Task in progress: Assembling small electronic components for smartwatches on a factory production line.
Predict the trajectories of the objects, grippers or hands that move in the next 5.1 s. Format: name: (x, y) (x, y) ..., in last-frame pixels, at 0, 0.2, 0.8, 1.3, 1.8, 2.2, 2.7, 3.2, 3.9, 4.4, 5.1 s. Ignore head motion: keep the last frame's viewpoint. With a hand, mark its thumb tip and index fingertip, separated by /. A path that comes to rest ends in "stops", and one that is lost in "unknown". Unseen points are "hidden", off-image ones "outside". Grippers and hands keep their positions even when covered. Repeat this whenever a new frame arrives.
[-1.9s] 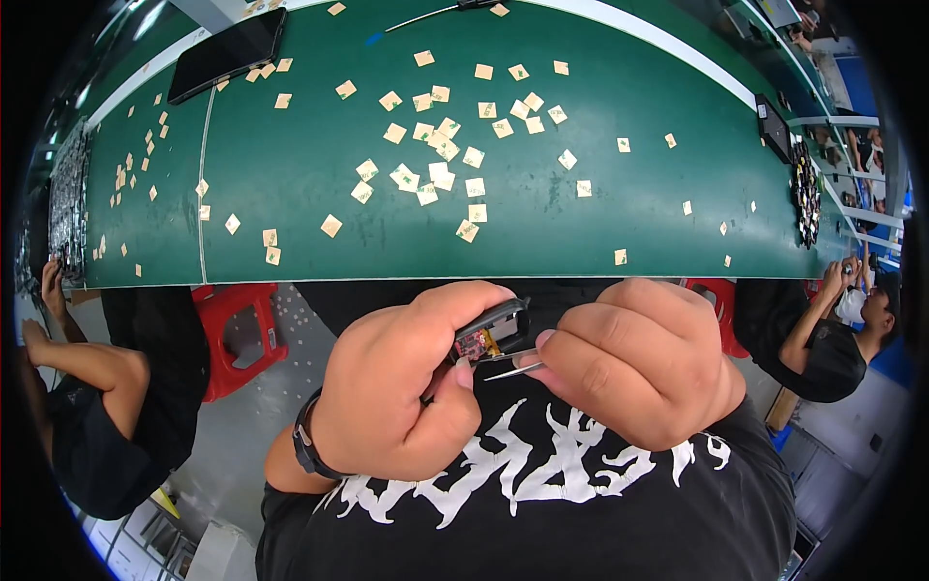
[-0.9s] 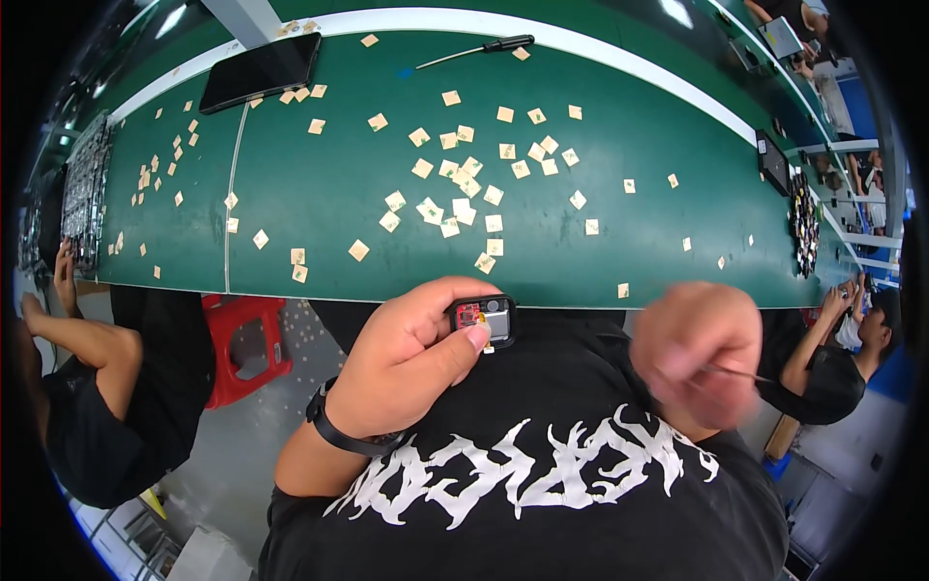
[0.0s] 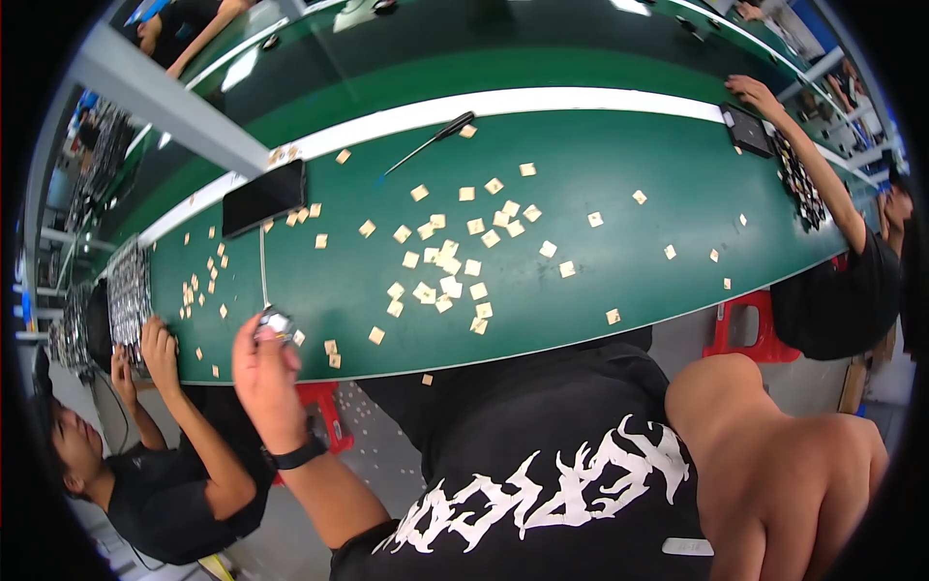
black smartwatch case: (276, 325) (222, 324) hidden hidden (218, 323) stops
black smartwatch case: hidden hidden hidden (783, 183) (713, 223) (544, 284) (514, 305) stops
metal tweezers: (688, 548) (728, 529) hidden hidden hidden hidden (548, 315) (554, 302) (551, 304) (570, 282) (556, 303)
left hand: (268, 330)/(268, 313) (216, 324)/(221, 318) (205, 306)/(193, 328) (278, 305)/(258, 304) (552, 309)/(544, 277) (542, 291)/(538, 261) (517, 317)/(513, 280) (515, 315)/(519, 278) stops

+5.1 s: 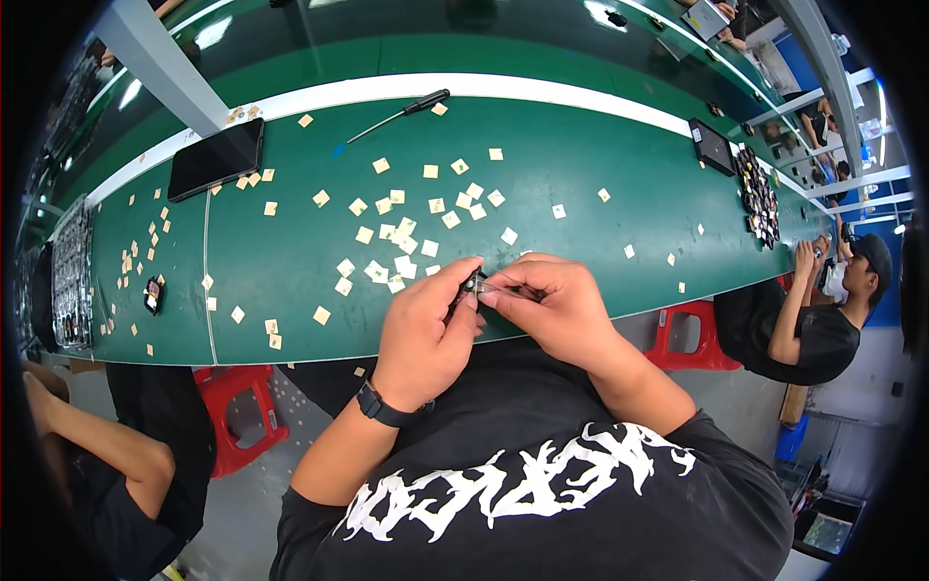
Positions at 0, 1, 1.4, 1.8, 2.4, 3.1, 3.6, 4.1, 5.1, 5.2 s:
black smartwatch case: (470, 288) (467, 290) (456, 288) (454, 288) (453, 290) (467, 314) (473, 338) (213, 277) hidden hidden
metal tweezers: (514, 292) (507, 253) (529, 261) (497, 309) (507, 319) (533, 351) (539, 375) (670, 283) (741, 218) (738, 221)
tan square backing paper: hidden (486, 228) (521, 234) (468, 321) (487, 335) (513, 370) (524, 406) hidden hidden hidden
left hand: (467, 297)/(478, 264) (462, 305)/(473, 266) (457, 299)/(464, 253) (457, 301)/(464, 255) (457, 305)/(461, 259) (458, 340)/(471, 268) (453, 367)/(477, 289) (212, 290)/(194, 263) (188, 294)/(178, 287) (202, 294)/(191, 282)
right hand: (493, 297)/(490, 289) (474, 289)/(482, 284) (492, 284)/(488, 277) (500, 305)/(479, 281) (483, 317)/(465, 282) (508, 317)/(495, 292) (506, 337)/(494, 317) (650, 249)/(654, 252) (745, 230)/(745, 233) (742, 234)/(743, 236)

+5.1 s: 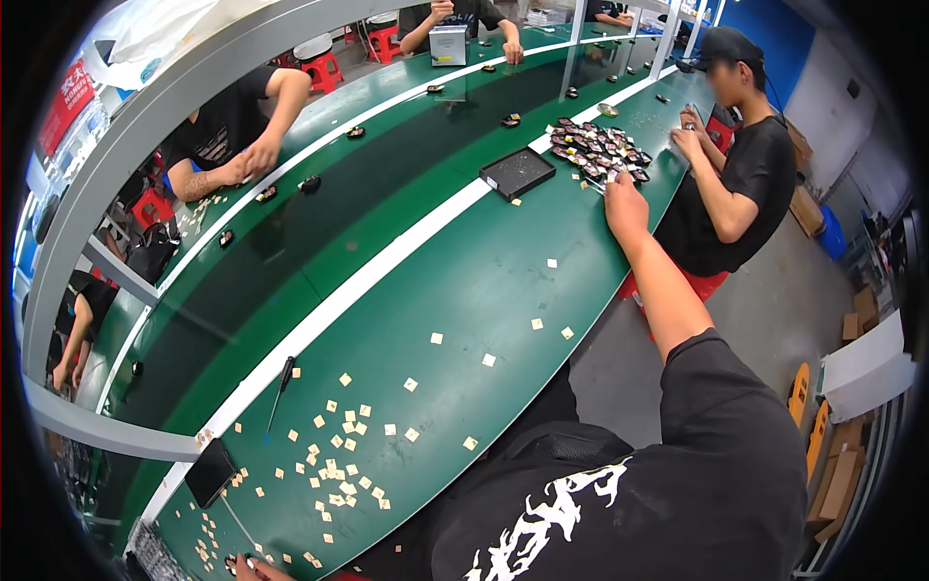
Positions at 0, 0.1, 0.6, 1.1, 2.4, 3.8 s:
black smartwatch case: hidden (614, 184) (423, 425) (375, 494) (364, 494) (362, 491)
metal tweezers: (597, 186) (595, 193) (468, 468) (433, 458) (398, 498) (386, 472)
left hand: (250, 559)/(243, 558) (256, 557)/(247, 553) (407, 465)/(394, 424) (381, 497)/(359, 473) (363, 502)/(351, 472) (370, 496)/(358, 472)
right hand: (608, 192)/(611, 193) (608, 199)/(610, 199) (456, 432)/(442, 428) (425, 484)/(446, 459) (395, 512)/(398, 499) (393, 476)/(391, 468)

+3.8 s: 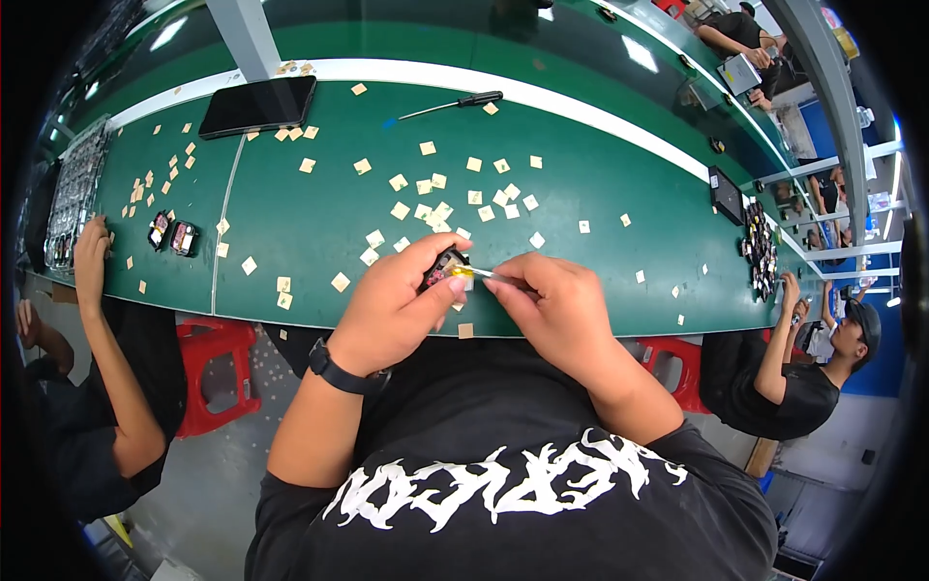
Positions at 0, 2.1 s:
metal tweezers: (493, 276) (516, 258)
right hand: (496, 287)/(504, 277) (477, 277)/(478, 272)

